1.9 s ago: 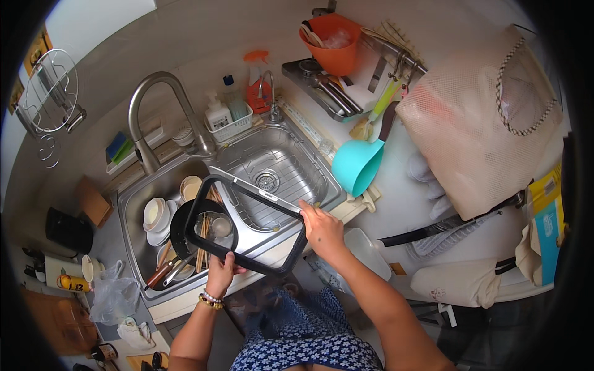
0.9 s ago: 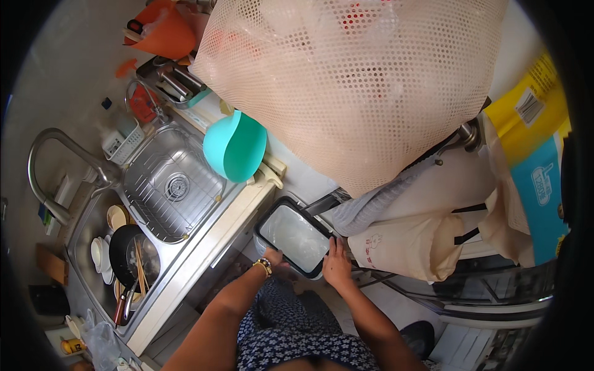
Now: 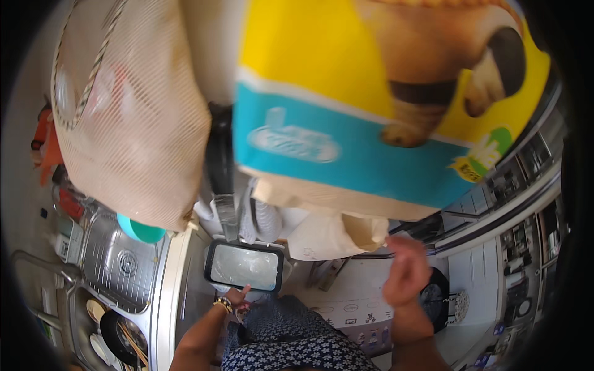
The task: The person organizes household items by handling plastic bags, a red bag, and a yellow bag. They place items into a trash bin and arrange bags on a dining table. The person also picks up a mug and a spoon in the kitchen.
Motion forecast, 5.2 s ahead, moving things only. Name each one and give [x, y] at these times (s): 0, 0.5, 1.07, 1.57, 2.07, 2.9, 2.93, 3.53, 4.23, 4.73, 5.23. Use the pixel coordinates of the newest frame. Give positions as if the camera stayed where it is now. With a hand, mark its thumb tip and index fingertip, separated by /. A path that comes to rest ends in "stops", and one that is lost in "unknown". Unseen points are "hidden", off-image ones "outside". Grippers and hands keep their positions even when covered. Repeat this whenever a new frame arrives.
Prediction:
white plastic bag with blue print: hidden hidden [347, 278] [266, 352] outside outside outside outside [445, 325] [473, 287] [483, 262]
clear plastic bag: hidden hidden hidden hidden hidden hidden hidden hidden [464, 342] [484, 296] [496, 262]
left hand: [251, 284]/[245, 296] [321, 253]/[302, 217] [298, 283]/[279, 242] [263, 361]/[243, 350] outside outside outside outside [452, 317]/[449, 327] [476, 278]/[476, 286] [487, 256]/[485, 262]
right hand: [397, 253]/[394, 244] [323, 224]/[321, 220] [352, 299]/[365, 248] [269, 338]/[260, 336] outside outside outside outside [435, 366]/[450, 359] [473, 313]/[476, 307] [495, 276]/[493, 275]

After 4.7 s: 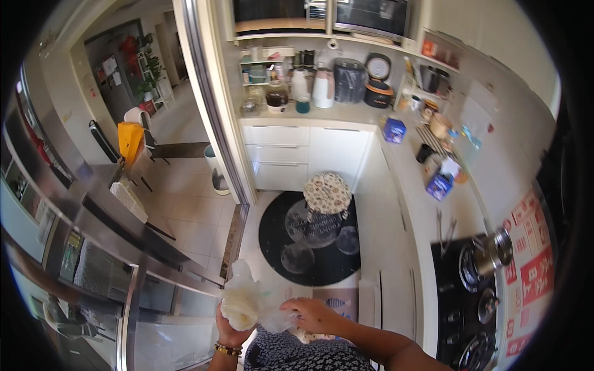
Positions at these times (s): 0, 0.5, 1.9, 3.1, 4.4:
white plastic bag with blue print: [239, 307] [222, 224] [137, 136] [191, 83] [209, 71]
clear plastic bag: [264, 299] [230, 194] [183, 127] [200, 95] hidden
left hand: [224, 299]/[245, 290] [215, 208]/[228, 211] [133, 133]/[142, 132] [192, 80]/[198, 82] [209, 71]/[215, 69]
right hand: [293, 321]/[284, 309] [256, 200]/[255, 200] [186, 127]/[187, 127] [206, 96]/[205, 99] [204, 72]/[208, 72]

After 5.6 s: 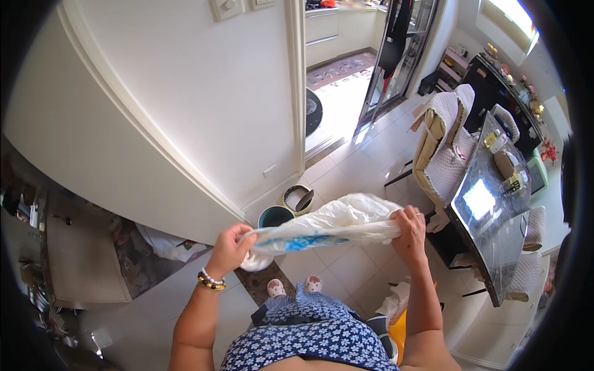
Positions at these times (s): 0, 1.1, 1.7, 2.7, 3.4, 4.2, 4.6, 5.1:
white plastic bag with blue print: [320, 229] [286, 211] [280, 207] [297, 230] [215, 272] [294, 221] [270, 217] [274, 219]
left hand: [251, 237]/[253, 236] [233, 197]/[245, 191] [199, 186]/[223, 183] [228, 223]/[228, 222] [202, 230]/[210, 215] [263, 254]/[251, 246] [283, 236]/[272, 222] [246, 230]/[245, 233]
right hand: [396, 230]/[394, 220] [355, 184]/[365, 163] [376, 177]/[351, 176] [404, 212]/[416, 209] [260, 299]/[246, 274] [308, 219]/[305, 212] [284, 232]/[278, 219] [304, 206]/[301, 200]

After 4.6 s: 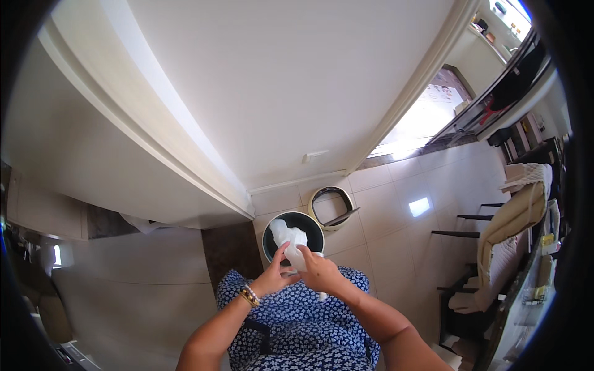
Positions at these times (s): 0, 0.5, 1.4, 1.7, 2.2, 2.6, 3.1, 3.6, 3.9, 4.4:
white plastic bag with blue print: [291, 244] [290, 233] [279, 233] [279, 233] [284, 242] [287, 245] [285, 229] [285, 226] [281, 227] [288, 231]
round cream bin lid with black flap: [331, 208] [331, 208] [331, 208] [331, 208] [331, 208] [331, 208] [353, 198] [375, 195] [342, 205] [288, 231]
left hand: [299, 278]/[288, 245] [241, 229]/[238, 232] [238, 226]/[239, 234] [245, 235]/[239, 238] [276, 270]/[280, 265] [281, 281]/[283, 280] [277, 257]/[279, 257] [299, 243]/[300, 233] [286, 244]/[286, 243] [270, 247]/[264, 242]
right hand: [304, 271]/[302, 246] [339, 228]/[337, 216] [312, 208]/[313, 208] [309, 213]/[313, 213] [320, 261]/[317, 255] [331, 241]/[335, 245] [380, 210]/[377, 212] [428, 227]/[424, 228] [407, 217]/[408, 220] [303, 200]/[299, 194]

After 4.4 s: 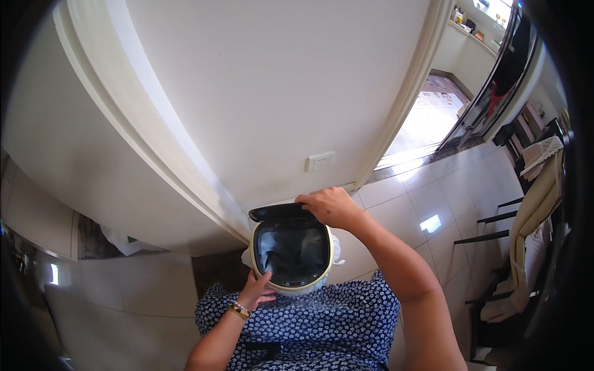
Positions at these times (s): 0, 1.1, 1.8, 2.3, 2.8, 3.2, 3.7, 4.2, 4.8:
white plastic bag with blue print: [291, 254] [267, 231] hidden hidden hidden hidden hidden hidden hidden
round cream bin lid with black flap: [291, 250] [271, 222] hidden hidden hidden hidden hidden hidden hidden
round trash bin with teal interior: [291, 262] [270, 237] hidden hidden hidden hidden hidden hidden hidden
left hand: [269, 273]/[262, 268] [256, 256]/[253, 249] [412, 269]/[414, 248] [494, 213]/[483, 206] [407, 172]/[399, 172] [471, 99]/[467, 104] [399, 46]/[394, 49] [393, 17]/[389, 20] [402, 8]/[400, 11]
right hand: [308, 209]/[303, 202] [296, 228]/[309, 209] [364, 339]/[359, 333] [446, 322]/[437, 321] [474, 281]/[471, 285] [472, 188]/[468, 194] [429, 62]/[427, 66] [431, 39]/[431, 42] [429, 15]/[430, 16]

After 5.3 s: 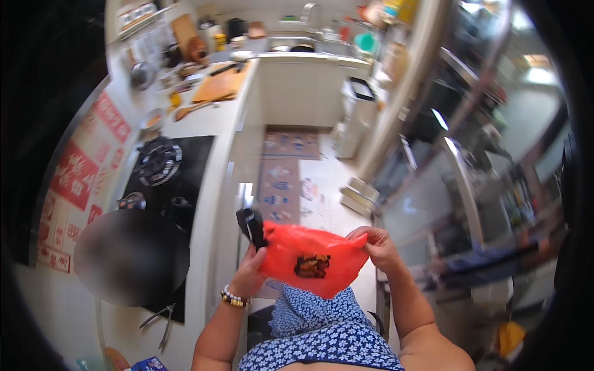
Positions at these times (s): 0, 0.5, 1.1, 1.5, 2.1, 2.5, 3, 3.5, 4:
red plastic bag with black handles: [311, 261] [446, 338] [493, 322] [512, 316] [527, 301] [526, 291] [527, 293] [536, 289] [533, 275]
clear plastic container: hidden hidden hidden [529, 221] [529, 221] [529, 221] [524, 232] [532, 248] hidden
left hand: [264, 248]/[272, 234] [437, 328]/[441, 323] [465, 307]/[468, 301] [505, 313]/[501, 308] [520, 286]/[522, 283] [532, 269]/[533, 262] [524, 225]/[525, 219] [528, 253]/[529, 254] [519, 276]/[518, 276]
right hand: [357, 241]/[352, 242] [444, 332]/[453, 325] [488, 334]/[492, 335] [509, 318]/[510, 321] [518, 324]/[522, 322] [526, 305]/[527, 306] [532, 299]/[533, 297] unknown

